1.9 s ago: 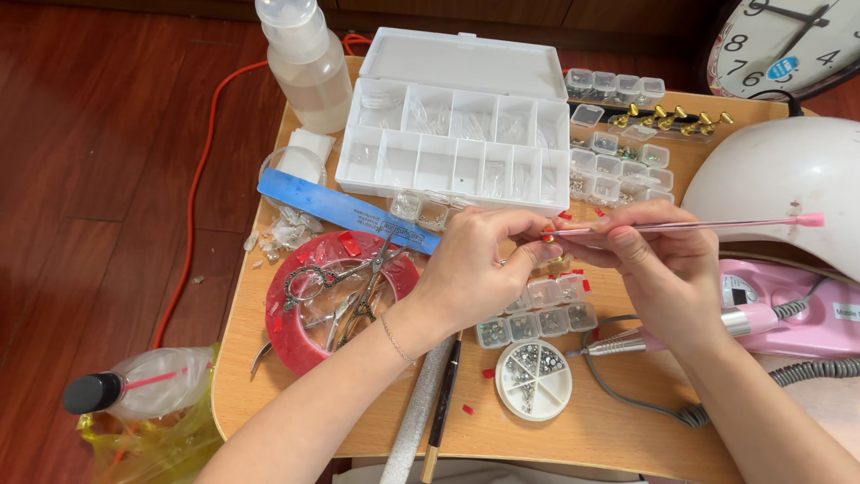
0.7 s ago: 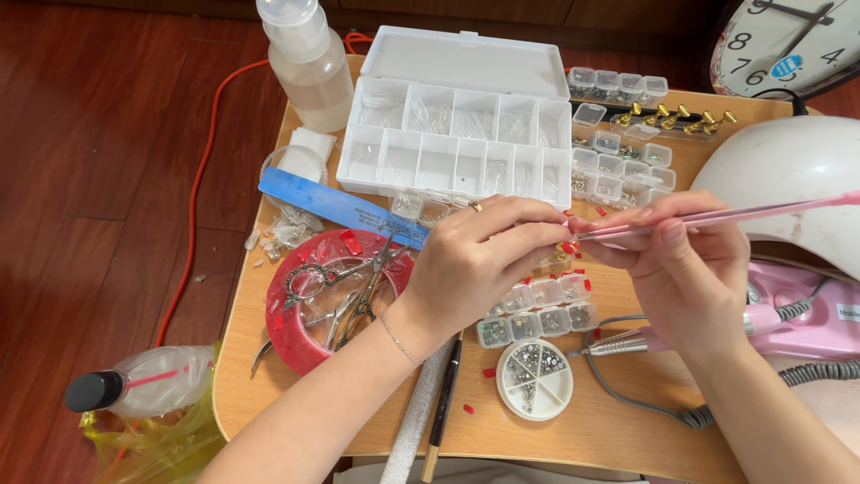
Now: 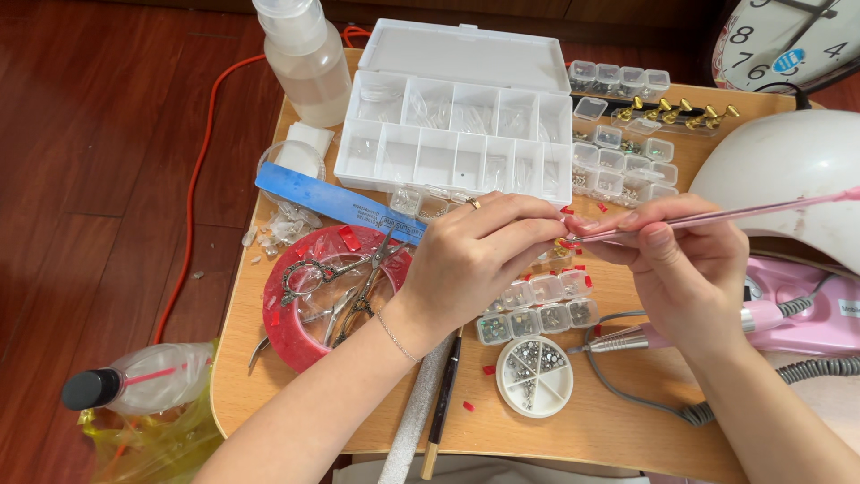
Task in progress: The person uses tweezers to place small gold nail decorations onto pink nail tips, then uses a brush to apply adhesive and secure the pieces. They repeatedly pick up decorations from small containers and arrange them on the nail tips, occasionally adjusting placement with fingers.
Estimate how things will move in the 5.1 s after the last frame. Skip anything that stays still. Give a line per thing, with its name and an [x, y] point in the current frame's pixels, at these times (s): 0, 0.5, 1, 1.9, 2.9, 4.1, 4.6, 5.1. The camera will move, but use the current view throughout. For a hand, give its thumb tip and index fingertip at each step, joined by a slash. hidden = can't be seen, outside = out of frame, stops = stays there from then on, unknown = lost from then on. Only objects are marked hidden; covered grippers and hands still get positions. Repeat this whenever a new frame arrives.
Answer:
pink tweezers: [716, 216] [716, 200] [737, 180] [688, 177] [740, 157] [707, 201] [714, 200] [716, 207]
gold nail tip stand: [562, 243] [559, 239] [554, 232] [548, 254] hidden hidden hidden hidden
gold nail tip stand: hidden hidden hidden [569, 248] [588, 247] [563, 243] [565, 245] [568, 256]
left hand: [549, 231]/[562, 229] [546, 230]/[562, 227] [549, 240]/[559, 226] [542, 258]/[537, 248] [584, 252]/[588, 239] [575, 257]/[569, 249] [574, 260]/[568, 252] [576, 271]/[560, 268]
right hand: [652, 229]/[629, 226] [652, 225]/[635, 225] [663, 211]/[648, 205] [623, 220]/[614, 217] [669, 181]/[657, 189] [636, 221]/[631, 214] [633, 222]/[625, 219] [621, 230]/[612, 228]

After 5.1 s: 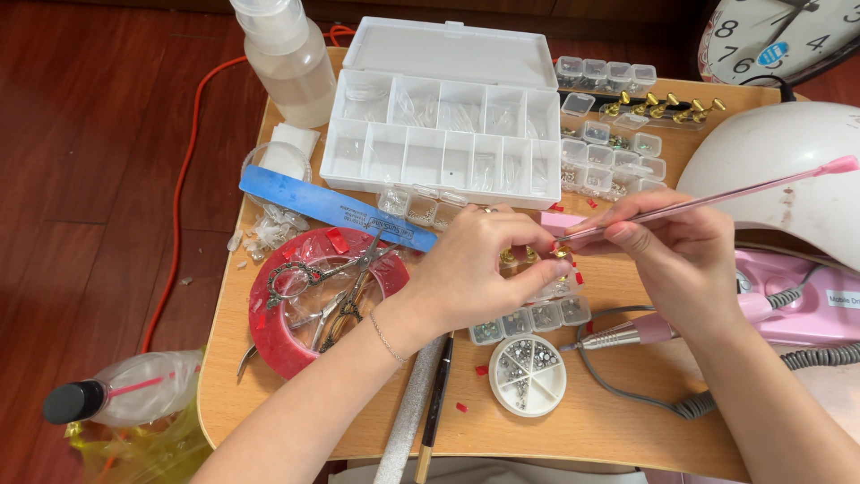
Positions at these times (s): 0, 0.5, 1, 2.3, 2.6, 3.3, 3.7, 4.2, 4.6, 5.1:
pink tweezers: [705, 200] [701, 206] [722, 189] [672, 180] [705, 180] [728, 196] [746, 218] [756, 257] [759, 244] [753, 265]
gold nail tip stand: [559, 253] [561, 255] [569, 254] [558, 243] [566, 246] [576, 262] [570, 243] [571, 244] [566, 237] [572, 241]
left hand: [568, 268]/[552, 265] [568, 277]/[554, 269] [577, 275]/[560, 265] [552, 250]/[549, 237] [563, 258]/[560, 242] [565, 270]/[575, 260] [558, 250]/[566, 235] [561, 254]/[568, 237] [561, 248]/[565, 229] [566, 255]/[569, 239]
right hand: [611, 226]/[603, 224] [607, 234]/[601, 231] [638, 211]/[637, 204] [575, 262]/[590, 261] [579, 260]/[591, 249] [585, 272]/[589, 251] [608, 251]/[604, 224] [600, 255]/[592, 225] [606, 248]/[596, 213] [580, 253]/[585, 231]

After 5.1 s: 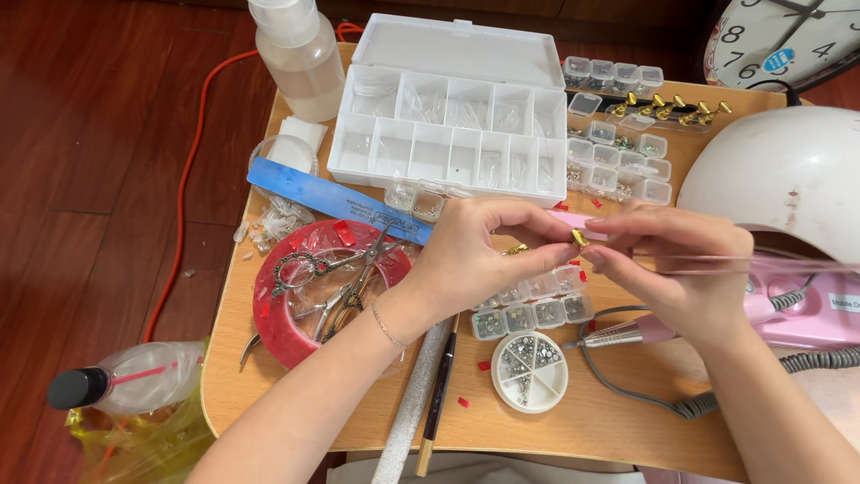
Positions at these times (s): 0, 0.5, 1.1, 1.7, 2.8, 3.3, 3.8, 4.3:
pink tweezers: [759, 266] [732, 364] [771, 279] [754, 295] [763, 225] [751, 256] [742, 267] [752, 237]
left hand: [573, 253]/[576, 237] [578, 262]/[582, 250] [559, 244]/[562, 227] [558, 248]/[554, 240] [563, 242]/[559, 240] [550, 231]/[545, 247] [552, 235]/[547, 238] [570, 246]/[564, 240]
right hand: [587, 252]/[592, 230] [597, 242]/[612, 225] [588, 257]/[599, 246] [562, 269]/[574, 240] [601, 243]/[592, 226] [578, 252]/[580, 225] [568, 260]/[575, 233] [573, 262]/[580, 237]

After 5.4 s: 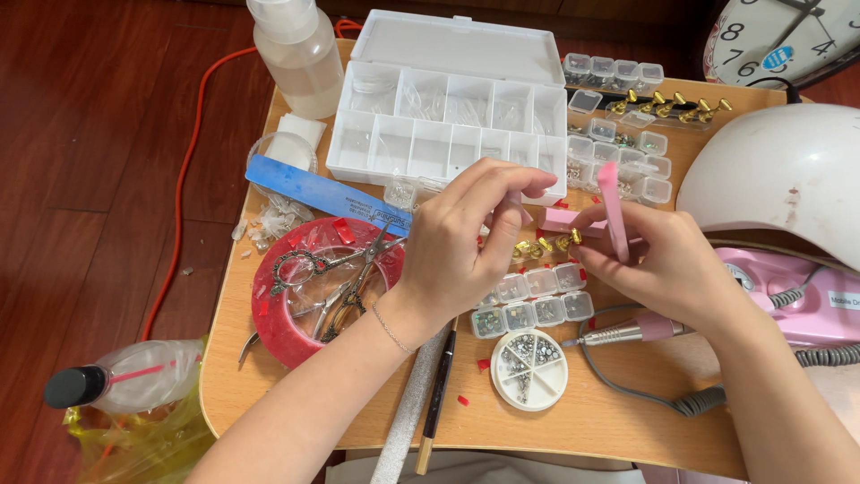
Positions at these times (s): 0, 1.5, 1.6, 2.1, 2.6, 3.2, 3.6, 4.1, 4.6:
pink tweezers: [614, 212] [584, 179] [588, 183] [613, 242] [635, 285] [623, 299] stops
left hand: [510, 203]/[547, 183] [518, 209]/[501, 252] [498, 236]/[496, 247] [461, 293]/[448, 257] [463, 280]/[452, 259] [461, 276]/[458, 261] [477, 277]/[473, 252] [475, 277]/[475, 264] [477, 276]/[475, 268]
right hand: [582, 257]/[581, 237] [603, 220]/[587, 224] [612, 223]/[597, 222] [647, 257]/[626, 247] [680, 268]/[641, 270] [668, 282]/[636, 285] [650, 287]/[632, 279] [518, 128]/[509, 110] [506, 90]/[507, 79]

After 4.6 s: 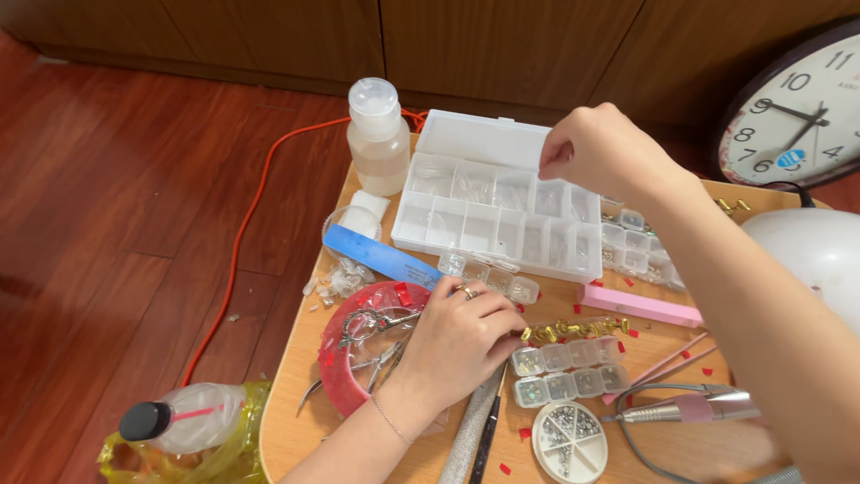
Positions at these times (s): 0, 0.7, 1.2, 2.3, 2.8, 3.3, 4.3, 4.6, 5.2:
gold nail tip stand: [527, 333] [527, 333] [527, 333] [513, 308] [507, 303] [503, 284] [489, 284] [497, 290] [506, 300]
clear nail tip: hidden hidden hidden hidden [558, 179] [524, 273] [528, 288] [519, 302] [511, 292]
left hand: [518, 339]/[517, 331] [515, 333]/[514, 331] [520, 331]/[518, 326] [504, 307]/[508, 299] [501, 304]/[509, 292] [512, 290]/[507, 289] [497, 274]/[497, 265] [502, 279]/[506, 273] [506, 285]/[513, 281]
right hand: [544, 176]/[545, 168] [542, 196]/[537, 191] [542, 203]/[537, 193] [546, 200]/[544, 191] [564, 175]/[561, 170] [540, 272]/[528, 276] [539, 292]/[529, 291] [535, 303]/[525, 303] [522, 307]/[518, 315]

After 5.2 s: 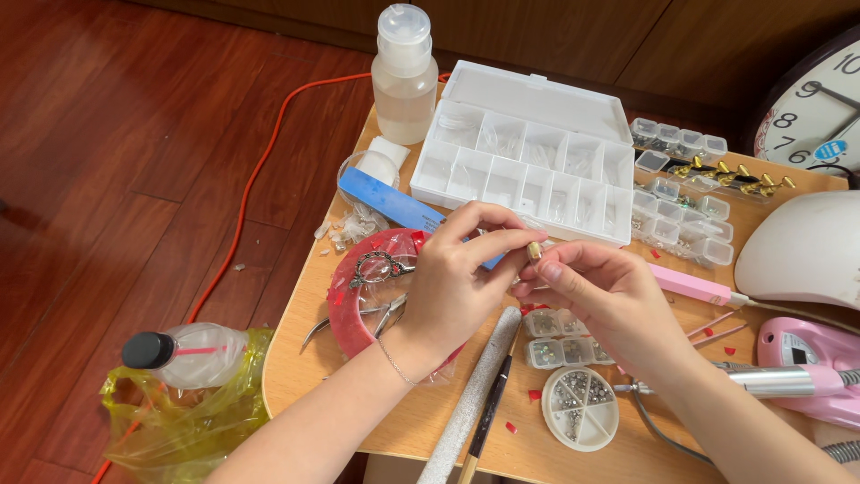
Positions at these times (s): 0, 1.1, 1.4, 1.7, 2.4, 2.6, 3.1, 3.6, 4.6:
gold nail tip stand: [533, 251] [535, 261] [534, 262] [536, 252] [550, 266] [559, 267] [539, 287] [553, 290] [558, 290]
clear nail tip: [533, 253] [535, 260] [534, 261] [536, 251] [550, 264] [561, 263] [540, 283] hidden hidden
left hand: [531, 242]/[540, 237] [525, 246]/[536, 256] [524, 250]/[539, 259] [529, 250]/[542, 242] [547, 275]/[548, 254] [541, 257]/[544, 231] [531, 245]/[541, 229] [555, 275]/[543, 273] [553, 275]/[528, 285]
right hand: [544, 268]/[538, 278] [539, 273]/[536, 286] [537, 275]/[534, 289] [606, 230]/[569, 270] [553, 295]/[548, 256] [574, 286]/[566, 260] [551, 312]/[536, 280] [558, 311]/[543, 265] [572, 308]/[558, 283]

